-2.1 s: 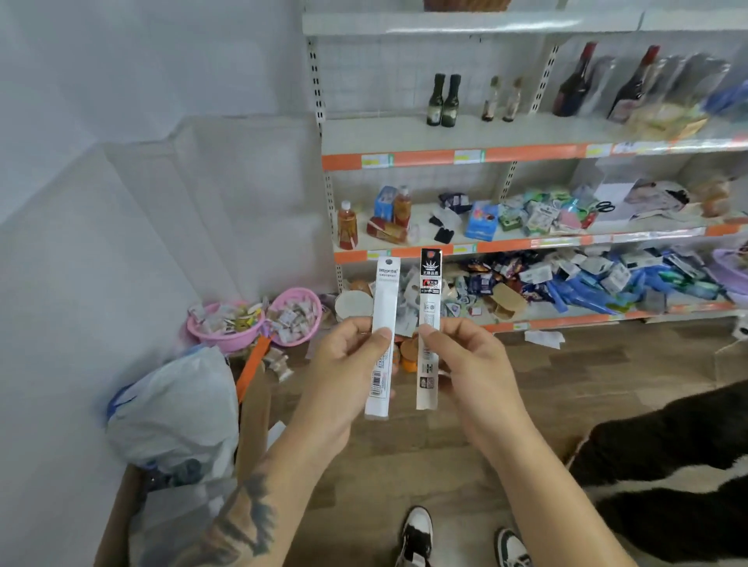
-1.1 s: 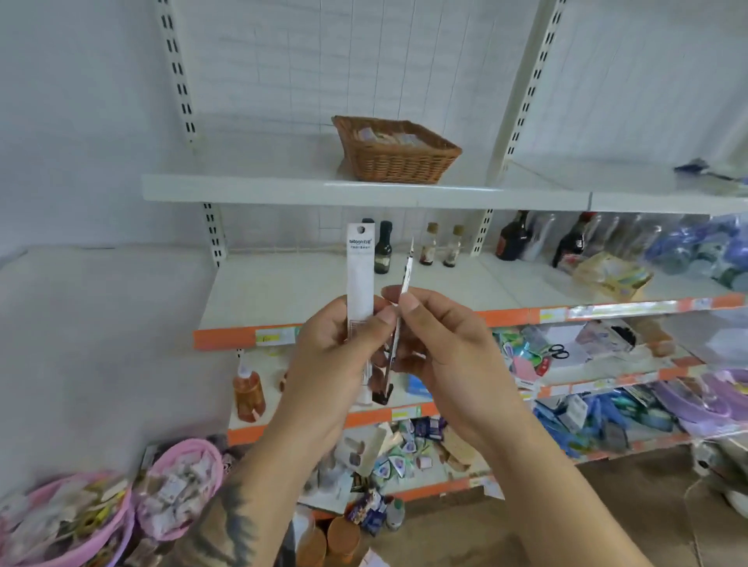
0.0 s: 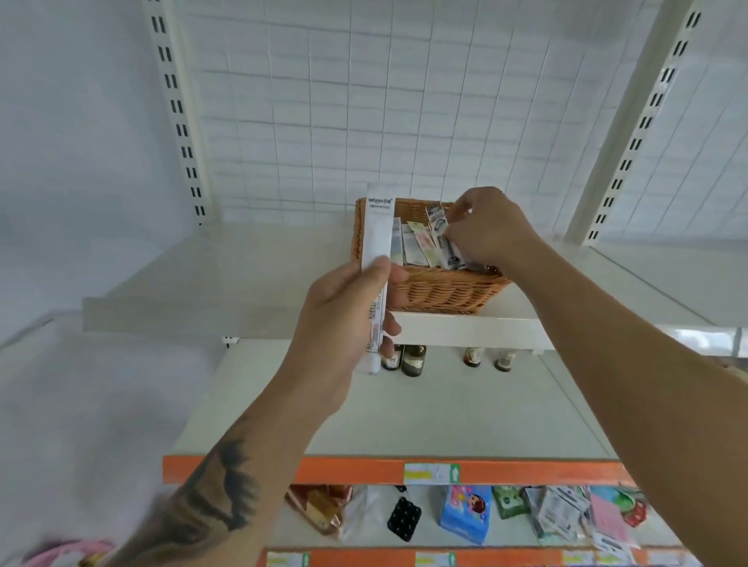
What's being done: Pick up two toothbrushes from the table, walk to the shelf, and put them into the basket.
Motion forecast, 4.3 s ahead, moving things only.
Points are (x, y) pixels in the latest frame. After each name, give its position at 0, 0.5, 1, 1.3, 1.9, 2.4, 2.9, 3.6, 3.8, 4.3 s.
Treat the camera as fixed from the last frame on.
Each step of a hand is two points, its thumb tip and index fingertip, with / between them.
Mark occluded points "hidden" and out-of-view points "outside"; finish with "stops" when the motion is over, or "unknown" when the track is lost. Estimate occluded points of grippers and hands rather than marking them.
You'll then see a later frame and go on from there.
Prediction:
white toothbrush packet: (375, 278) (376, 265) (427, 275) (475, 228) (461, 247) (468, 259) hidden hidden hidden hidden
left hand: (383, 266)/(407, 284) (360, 253)/(406, 285) (421, 286)/(445, 285) (415, 301)/(414, 293) (385, 367)/(376, 308) (374, 444)/(355, 377) outside unknown
right hand: (460, 228)/(446, 217) (455, 220)/(449, 218) (434, 309)/(442, 300) (496, 228)/(484, 220) (470, 241)/(457, 242) (424, 421)/(432, 380) outside unknown

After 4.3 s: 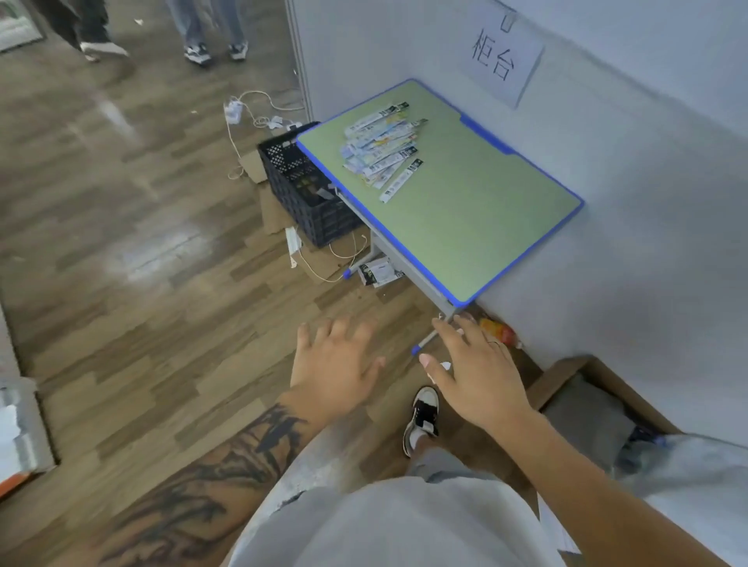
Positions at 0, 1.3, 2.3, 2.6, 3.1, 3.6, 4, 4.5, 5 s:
black-topped toothbrush packet: (401, 180) (401, 172) (395, 117) (379, 119) (384, 133) (399, 168) (400, 297) outside outside
black-topped toothbrush packet: (392, 164) (392, 164) (392, 164) (392, 163) (400, 177) (411, 201) (391, 340) outside outside
left hand: (383, 354)/(374, 314) (375, 157)/(382, 141) (386, 132)/(382, 131) (371, 131)/(373, 132) (369, 143)/(370, 144) (378, 176)/(383, 177) (370, 301)/(382, 308) outside outside
right hand: (425, 354)/(435, 323) (396, 170)/(408, 186) (404, 122)/(399, 135) (389, 157)/(389, 162) (395, 172)/(397, 175) (407, 194)/(408, 197) (383, 328)/(383, 333) outside outside

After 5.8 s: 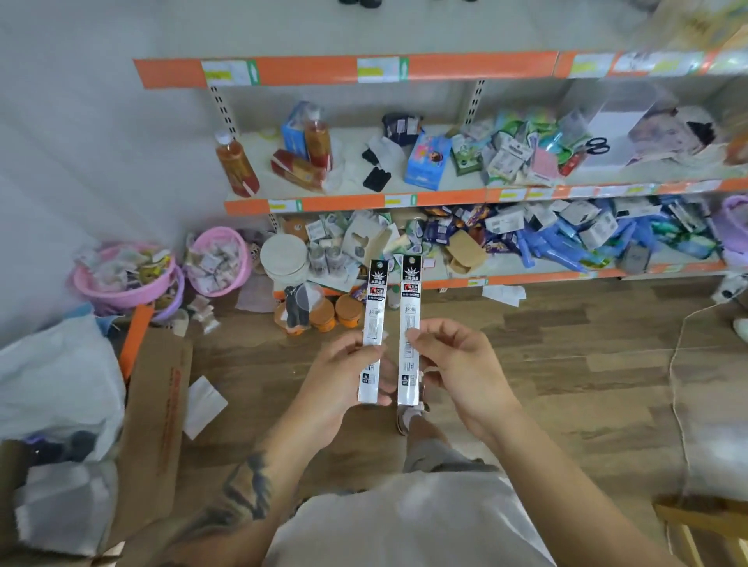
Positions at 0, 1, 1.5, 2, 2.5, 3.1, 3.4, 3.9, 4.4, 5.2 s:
black-topped toothbrush packet: (373, 331) outside outside outside outside outside outside outside hidden hidden
black-topped toothbrush packet: (409, 330) outside outside outside hidden hidden hidden hidden hidden hidden
left hand: (381, 349)/(386, 344) outside outside outside outside outside outside outside outside (285, 300)/(238, 287)
right hand: (412, 334)/(408, 336) outside outside outside outside outside outside outside outside (295, 275)/(265, 252)

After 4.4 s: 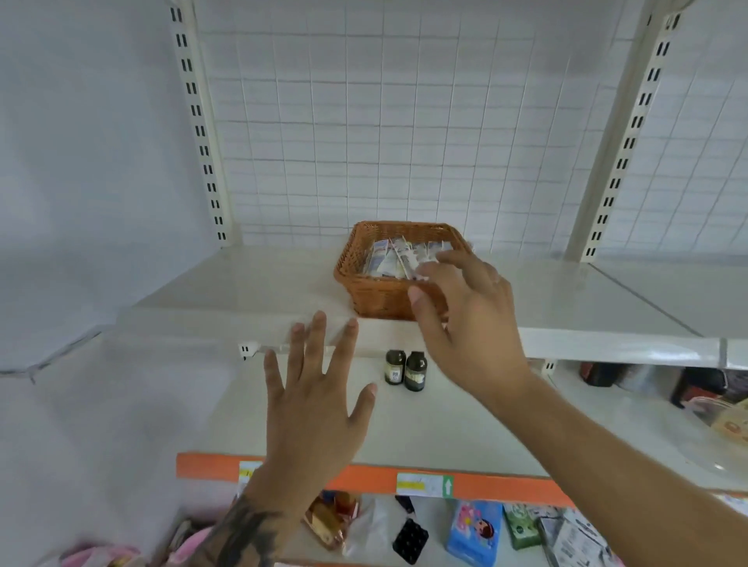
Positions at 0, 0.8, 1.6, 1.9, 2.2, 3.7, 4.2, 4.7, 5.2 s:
left hand: (372, 381)/(349, 320) outside unknown
right hand: (421, 289)/(423, 275) outside unknown

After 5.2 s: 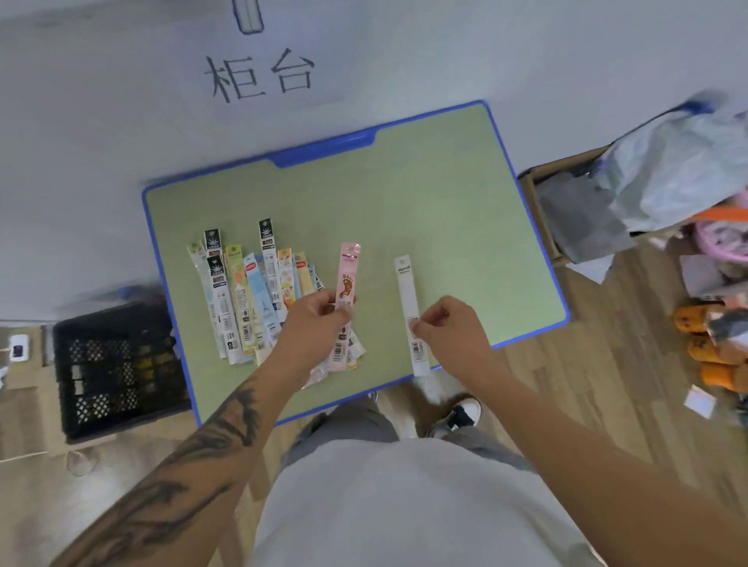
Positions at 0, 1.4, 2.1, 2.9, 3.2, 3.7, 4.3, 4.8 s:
pink toothbrush packet: (344, 306) outside outside outside outside outside hidden outside
white toothbrush packet: (411, 314) outside outside outside outside outside hidden hidden
left hand: (348, 304)/(358, 295) outside outside outside outside outside unknown
right hand: (414, 324)/(425, 327) outside outside outside outside outside unknown

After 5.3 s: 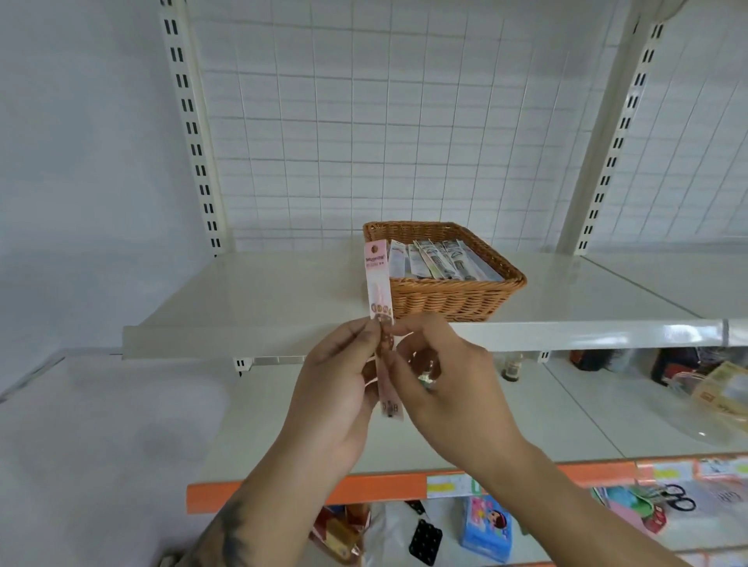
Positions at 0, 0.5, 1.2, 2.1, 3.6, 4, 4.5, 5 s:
pink toothbrush packet: (382, 327) (421, 233) (420, 260) hidden hidden hidden hidden hidden
left hand: (377, 328)/(397, 327) (349, 352)/(338, 314) (347, 354)/(337, 313) outside unknown
right hand: (386, 354)/(388, 333) (434, 233)/(419, 229) (408, 251)/(407, 246) outside unknown

